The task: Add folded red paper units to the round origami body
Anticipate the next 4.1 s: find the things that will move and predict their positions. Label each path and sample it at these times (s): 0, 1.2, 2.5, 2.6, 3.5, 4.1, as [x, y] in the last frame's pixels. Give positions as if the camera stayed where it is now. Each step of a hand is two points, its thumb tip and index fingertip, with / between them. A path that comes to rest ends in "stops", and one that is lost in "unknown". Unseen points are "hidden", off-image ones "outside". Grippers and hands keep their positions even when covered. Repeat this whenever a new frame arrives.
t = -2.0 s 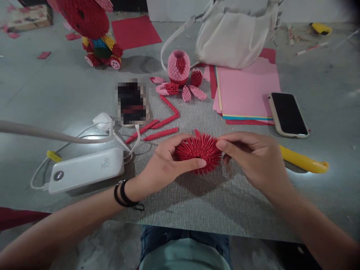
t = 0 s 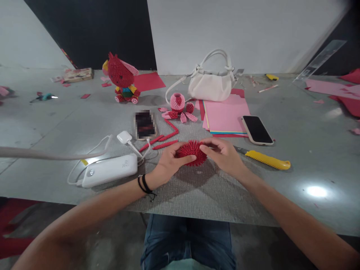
round red origami body: [192, 153] [191, 159] [191, 162] [191, 162] [192, 159] [192, 158]
left hand: [198, 156]/[193, 149] [198, 159]/[198, 157] [198, 161]/[196, 160] [198, 161]/[196, 160] [197, 159]/[196, 158] [197, 162]/[193, 160]
right hand: [200, 146]/[197, 146] [199, 149]/[199, 152] [197, 152]/[197, 157] [197, 152]/[197, 157] [199, 148]/[200, 154] [199, 149]/[199, 154]

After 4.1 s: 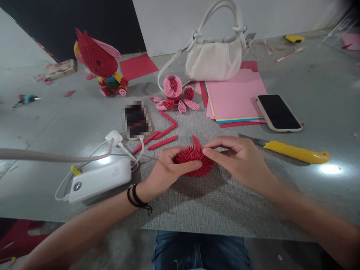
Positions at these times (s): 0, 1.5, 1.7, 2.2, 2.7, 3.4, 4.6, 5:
round red origami body: [195, 160] [196, 170] [196, 171] [196, 173] [203, 180] [199, 164] [197, 159] [201, 163]
strip of stacked red paper units: [196, 141] [196, 141] [196, 141] [196, 141] [198, 146] [213, 126] [191, 141] [187, 141]
left hand: [201, 164]/[196, 161] [208, 174]/[196, 177] [209, 175]/[197, 177] [210, 176]/[194, 178] [213, 192]/[212, 179] [206, 163]/[204, 155] [204, 164]/[205, 149] [206, 168]/[208, 153]
right hand: [203, 149]/[204, 155] [201, 158]/[200, 161] [200, 157]/[199, 160] [198, 159]/[199, 164] [201, 157]/[209, 157] [217, 132]/[217, 139] [212, 155]/[210, 150] [214, 157]/[214, 149]

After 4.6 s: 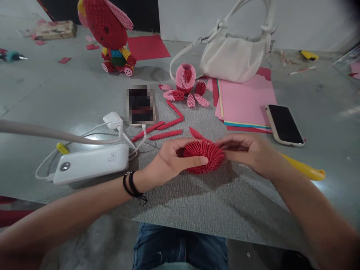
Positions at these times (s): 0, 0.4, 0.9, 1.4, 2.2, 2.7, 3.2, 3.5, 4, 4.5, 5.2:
round red origami body: [203, 157] [206, 162] [200, 154] [202, 153] [201, 158] [202, 158] [202, 159] [201, 160] [203, 160] [202, 165] [207, 185]
strip of stacked red paper units: [200, 137] [195, 136] [191, 130] [190, 129] [197, 134] [195, 134] [197, 134] [198, 135] [198, 135] [201, 139] [216, 158]
folded red paper unit: hidden hidden [220, 143] [219, 146] [218, 146] [213, 151] hidden hidden hidden hidden hidden
left hand: [211, 163]/[213, 147] [211, 168]/[215, 152] [207, 157]/[206, 148] [206, 156]/[207, 147] [209, 163]/[208, 154] [212, 165]/[207, 157] [212, 167]/[209, 157] [213, 167]/[210, 157] [210, 169]/[209, 156] [212, 171]/[209, 166] [215, 195]/[225, 182]
right hand: [217, 155]/[215, 149] [218, 157]/[221, 149] [219, 144]/[218, 143] [219, 148]/[216, 148] [217, 147]/[221, 143] [213, 151]/[215, 149] [211, 156]/[211, 155] [209, 160]/[210, 159] [215, 154]/[217, 156] [216, 147]/[217, 151] [219, 149]/[214, 147]

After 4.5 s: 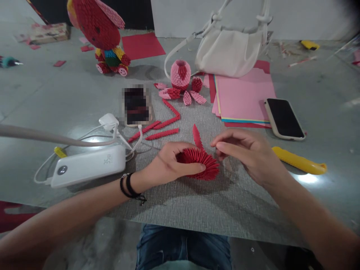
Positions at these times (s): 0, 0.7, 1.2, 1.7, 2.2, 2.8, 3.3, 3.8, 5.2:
round red origami body: [199, 164] [203, 184] [200, 175] [198, 165] [198, 167] [197, 164] [199, 168] [203, 191] [197, 160]
strip of stacked red paper units: [197, 137] [212, 156] [207, 148] [199, 139] [200, 141] [198, 139] [201, 142] [211, 164] [193, 136]
folded red paper unit: hidden [216, 148] [227, 142] [217, 151] [213, 154] [208, 153] hidden hidden hidden
folded red paper unit: hidden hidden hidden hidden hidden hidden hidden [214, 158] [216, 146]
left hand: [209, 170]/[206, 164] [211, 194]/[221, 180] [211, 180]/[214, 169] [207, 166]/[206, 158] [210, 167]/[210, 160] [208, 168]/[205, 161] [210, 170]/[206, 165] [213, 199]/[217, 186] [204, 161]/[202, 154]
right hand: [213, 145]/[214, 149] [215, 147]/[210, 145] [225, 141]/[226, 135] [215, 147]/[215, 147] [211, 151]/[213, 155] [205, 153]/[208, 156] [207, 155]/[216, 161] [212, 154]/[212, 154] [215, 141]/[219, 149]

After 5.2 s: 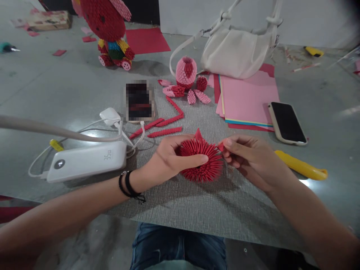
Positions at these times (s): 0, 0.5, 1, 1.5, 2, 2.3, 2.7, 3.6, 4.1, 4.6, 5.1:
round red origami body: [201, 160] [201, 160] [201, 161] [199, 159] [198, 159] [197, 159] [204, 174] [200, 171] [199, 168] [199, 166] [200, 166]
strip of stacked red paper units: [198, 135] [199, 135] [199, 137] [197, 135] [196, 137] [196, 136] [206, 149] [202, 147] [200, 144] stops
folded red paper unit: [221, 146] [220, 148] [219, 149] [215, 150] [209, 153] hidden hidden hidden hidden hidden hidden
left hand: [208, 161]/[207, 154] [210, 161]/[208, 153] [210, 162]/[207, 155] [210, 161]/[206, 155] [209, 161]/[204, 156] [208, 161]/[204, 155] [213, 181]/[209, 173] [214, 174]/[204, 170] [214, 170]/[205, 166] [213, 168]/[202, 164] [214, 166]/[203, 163]
right hand: [222, 142]/[223, 149] [220, 142]/[222, 150] [217, 143]/[220, 150] [213, 148]/[216, 153] [208, 154]/[211, 157] [207, 154]/[213, 157] [212, 149]/[207, 140] [217, 149]/[219, 150] [218, 148]/[220, 149] [217, 145]/[219, 147] [217, 145]/[220, 147]

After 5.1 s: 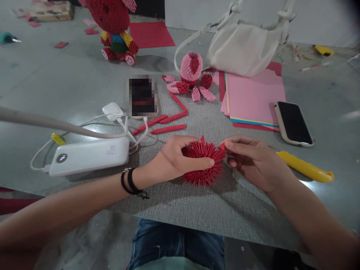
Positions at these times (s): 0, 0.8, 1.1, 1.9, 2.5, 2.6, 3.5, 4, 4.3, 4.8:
round red origami body: [203, 164] [202, 165] [202, 163] [208, 171] [210, 173] [209, 162] [207, 155] [210, 158] [208, 155] [208, 156]
strip of stacked red paper units: [202, 140] [203, 142] [202, 142] [212, 147] [214, 150] [208, 139] [203, 134] stops
folded red paper unit: [222, 148] [217, 150] [215, 151] hidden hidden hidden hidden hidden hidden hidden
folded red paper unit: hidden hidden hidden hidden [232, 142] [232, 141] [225, 141] [224, 143] [227, 142] [227, 142]
left hand: [218, 165]/[207, 161] [215, 166]/[201, 165] [215, 165]/[202, 163] [216, 176]/[217, 167] [220, 181]/[219, 171] [217, 169]/[214, 156] [213, 158]/[209, 147] [218, 167]/[212, 154] [216, 157]/[213, 151] [216, 158]/[213, 150]
right hand: [222, 143]/[224, 146] [216, 148]/[217, 150] [214, 151]/[218, 157] [223, 141]/[214, 138] [231, 141]/[232, 136] [234, 139]/[236, 133] [226, 141]/[225, 140] [222, 142]/[224, 142] [229, 139]/[228, 140] [228, 139]/[228, 141]

